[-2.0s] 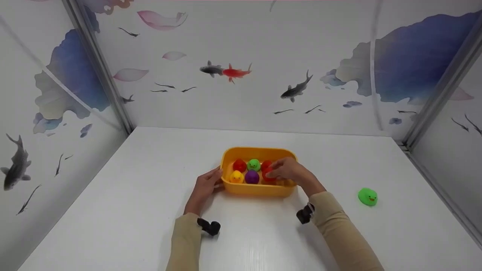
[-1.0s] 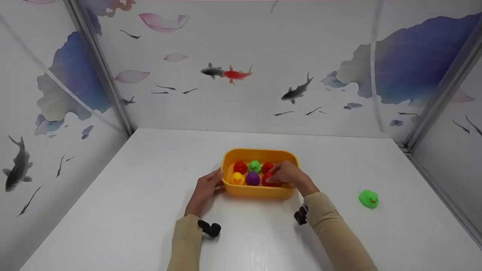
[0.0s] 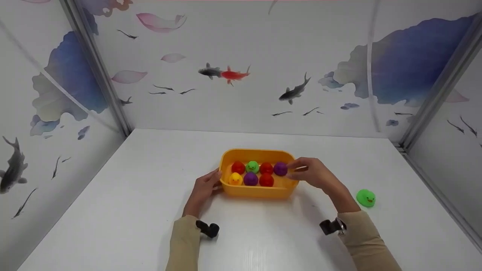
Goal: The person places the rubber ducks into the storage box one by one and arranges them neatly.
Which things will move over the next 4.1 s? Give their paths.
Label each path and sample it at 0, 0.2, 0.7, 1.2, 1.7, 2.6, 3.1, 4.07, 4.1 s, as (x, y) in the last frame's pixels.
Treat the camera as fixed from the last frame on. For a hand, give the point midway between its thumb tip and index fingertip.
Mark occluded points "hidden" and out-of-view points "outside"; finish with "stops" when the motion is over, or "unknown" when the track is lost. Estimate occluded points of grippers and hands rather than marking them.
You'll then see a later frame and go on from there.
right hand: (290, 171) (301, 170) (325, 165) (352, 165) (365, 174) (369, 189) (368, 194) (364, 188) (363, 187)

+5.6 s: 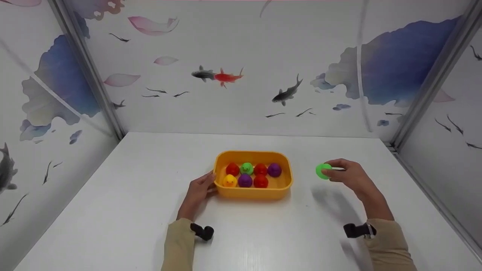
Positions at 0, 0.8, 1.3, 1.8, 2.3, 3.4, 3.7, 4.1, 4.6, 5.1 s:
green rubber duck: (324, 171) (308, 172) (290, 168) (283, 171) (281, 173) (277, 179) stops
right hand: (325, 168) (308, 169) (292, 165) (285, 168) (283, 170) (278, 176) stops

